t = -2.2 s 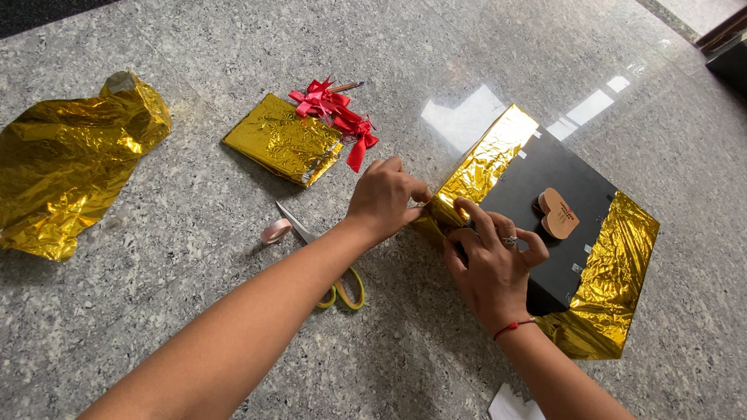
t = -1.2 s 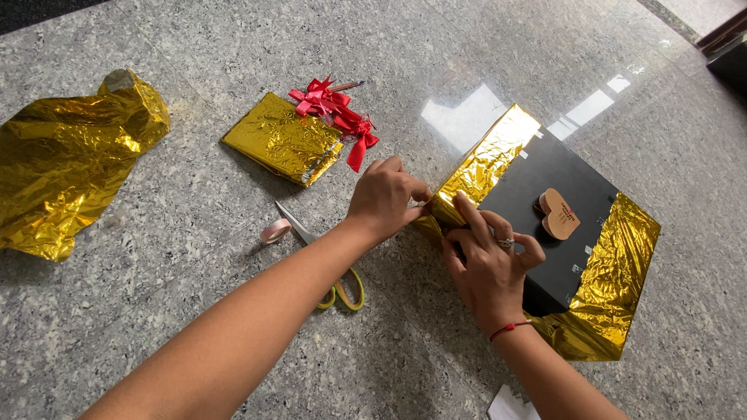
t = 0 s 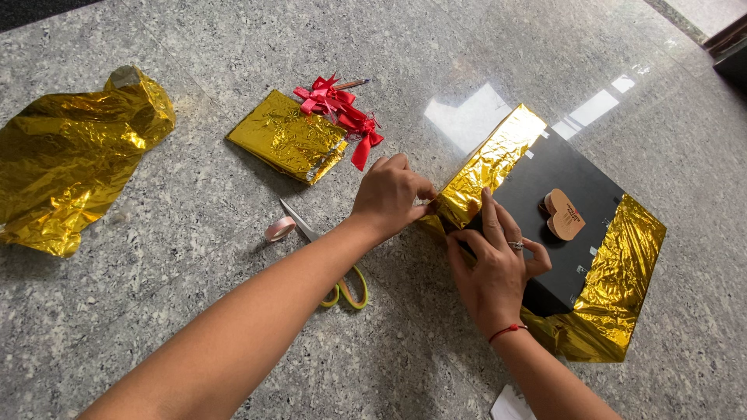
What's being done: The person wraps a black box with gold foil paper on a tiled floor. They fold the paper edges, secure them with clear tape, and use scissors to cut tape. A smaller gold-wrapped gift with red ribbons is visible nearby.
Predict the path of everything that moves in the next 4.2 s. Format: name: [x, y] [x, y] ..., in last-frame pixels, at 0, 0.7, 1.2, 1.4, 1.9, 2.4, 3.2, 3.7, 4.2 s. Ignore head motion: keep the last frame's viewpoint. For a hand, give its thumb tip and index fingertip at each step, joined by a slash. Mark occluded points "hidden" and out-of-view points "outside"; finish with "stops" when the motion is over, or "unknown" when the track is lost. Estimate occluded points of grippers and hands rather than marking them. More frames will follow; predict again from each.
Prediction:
left hand: [429, 209]/[430, 196] [428, 208]/[428, 197] [409, 219]/[410, 206] [402, 219]/[409, 211] [405, 230]/[398, 231] [425, 243]/[424, 237] [424, 230]/[432, 235] [429, 233]/[428, 233] [429, 234]/[430, 232]
right hand: [450, 245]/[454, 244] [461, 252]/[468, 248] [453, 276]/[466, 259] [447, 275]/[459, 256] [432, 262]/[441, 255] [435, 262]/[441, 257] [450, 256]/[448, 243] [446, 257]/[446, 250] [448, 253]/[442, 247]

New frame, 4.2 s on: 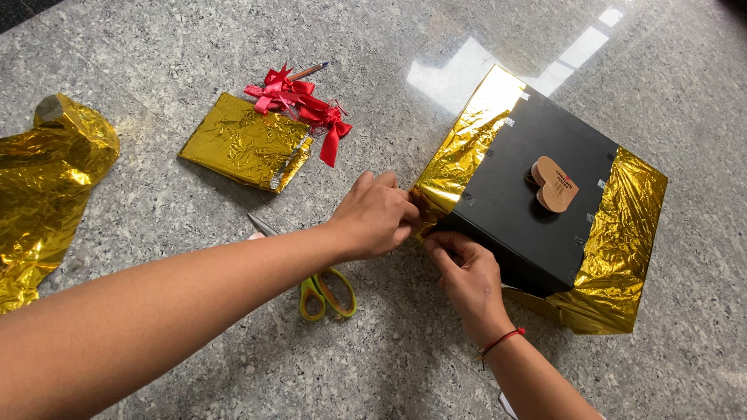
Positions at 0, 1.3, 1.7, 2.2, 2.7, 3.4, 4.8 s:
small roll of clear tape: [257, 237] [257, 237] [257, 237] [257, 237] [257, 237] [250, 252] [254, 263]
left hand: [410, 229]/[412, 225] [347, 198]/[355, 191] [267, 195]/[279, 185] [213, 221]/[234, 205] [236, 270]/[220, 241] [212, 264]/[215, 252] [208, 255]/[206, 254]
right hand: [434, 246]/[428, 239] [429, 262]/[447, 254] [366, 264]/[374, 250] [290, 265]/[297, 244] [283, 246]/[274, 230] [243, 264]/[246, 242] [233, 253]/[240, 239]

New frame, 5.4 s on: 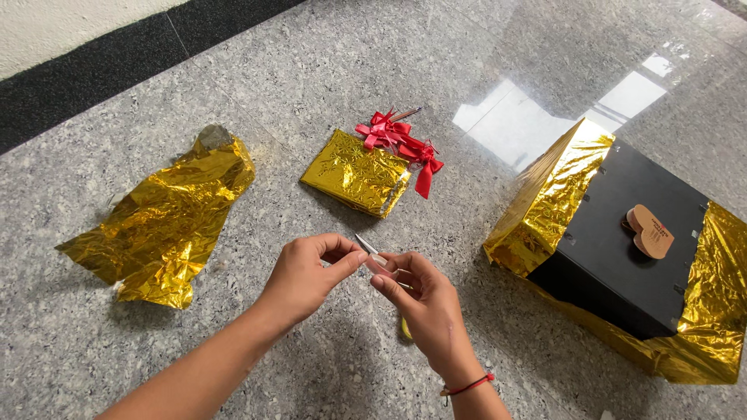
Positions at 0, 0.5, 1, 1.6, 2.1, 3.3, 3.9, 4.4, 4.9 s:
scissors with yellow-green handles: [399, 288] [399, 288] [399, 288] [399, 288] [399, 288] [402, 280] [375, 294] [348, 324] [341, 332]
small roll of clear tape: [378, 267] [381, 267] [386, 266] [389, 266] [365, 258] [348, 257] [342, 253] [337, 249] [336, 247]
left hand: [361, 256]/[360, 256] [354, 253]/[359, 262] [350, 249]/[360, 255] [348, 249]/[359, 256] [328, 249]/[335, 253] [312, 250]/[321, 255] [304, 251]/[310, 254] [303, 251]/[308, 253] [299, 246]/[306, 250]
right hand: [375, 279]/[384, 273] [387, 276]/[388, 276] [402, 274]/[395, 268] [410, 273]/[402, 254] [416, 311]/[426, 295] [408, 307]/[405, 306] [384, 317]/[374, 323] [356, 346]/[344, 354] [350, 343]/[338, 359]

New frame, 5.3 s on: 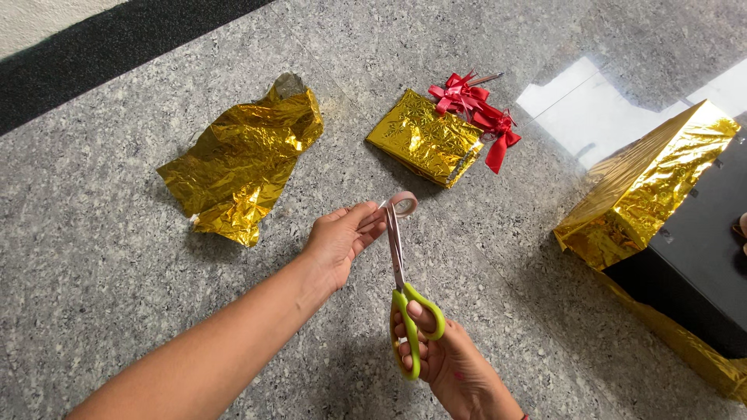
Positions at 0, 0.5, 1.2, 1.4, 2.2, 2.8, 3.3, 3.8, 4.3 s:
scissors with yellow-green handles: [402, 289] [402, 289] [404, 284] [403, 282] [405, 284] [404, 285] [403, 283] [412, 275] [428, 256]
small roll of clear tape: [403, 204] [409, 218] [414, 222] [413, 221] [412, 226] [403, 227] [399, 219] [389, 214] [375, 194]
left hand: [370, 205]/[374, 210] [377, 210]/[380, 215] [381, 216]/[384, 219] [381, 215]/[383, 220] [381, 218]/[384, 223] [375, 213]/[376, 218] [377, 211]/[376, 214] [372, 206]/[371, 210] [358, 185]/[356, 189]
right hand: [415, 302]/[396, 312] [414, 302]/[396, 312] [415, 298]/[397, 309] [415, 299]/[397, 309] [413, 303]/[399, 311] [413, 306]/[399, 312] [414, 303]/[398, 312] [419, 298]/[407, 304] [424, 284]/[424, 287]

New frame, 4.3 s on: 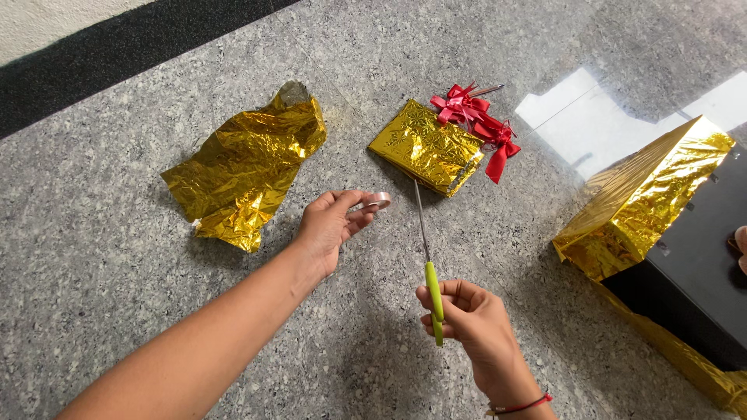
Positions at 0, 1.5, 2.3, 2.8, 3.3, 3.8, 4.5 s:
scissors with yellow-green handles: [428, 264] [429, 247] stops
left hand: [359, 193]/[356, 197] [354, 193]/[356, 198] [358, 195]/[361, 201] [354, 195]/[359, 201] [343, 191]/[350, 197] [348, 188]/[353, 193] [404, 188]/[410, 193]
right hand: [424, 292]/[424, 295] [425, 274]/[446, 269] [397, 259]/[393, 198] [394, 260]/[384, 200] [395, 260]/[385, 199] [404, 261]/[396, 199] [483, 258]/[490, 230]

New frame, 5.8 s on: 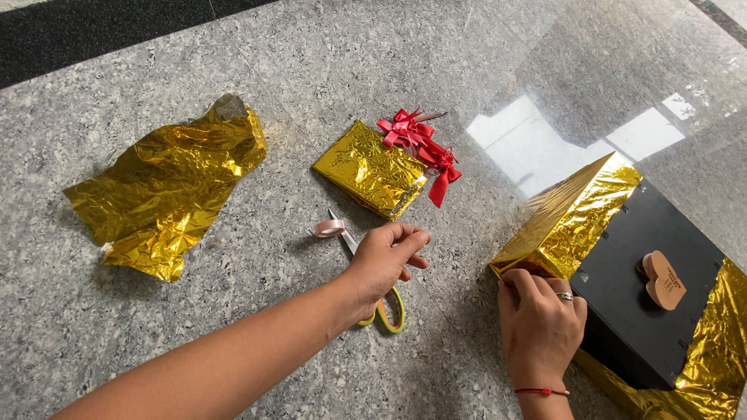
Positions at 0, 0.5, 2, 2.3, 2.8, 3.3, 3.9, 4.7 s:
left hand: [426, 237]/[427, 244] [426, 238]/[428, 245] [449, 252]/[449, 259] [452, 255]/[450, 261] [449, 256]/[448, 264] [450, 258]/[450, 266] [462, 265]/[460, 272] [495, 257]/[502, 267]
right hand: [500, 283]/[509, 283] [504, 284]/[509, 281] [520, 269]/[528, 277] [520, 271]/[527, 270] [511, 291]/[525, 281] [518, 277]/[529, 279] [519, 279]/[532, 280] [523, 270]/[533, 246]

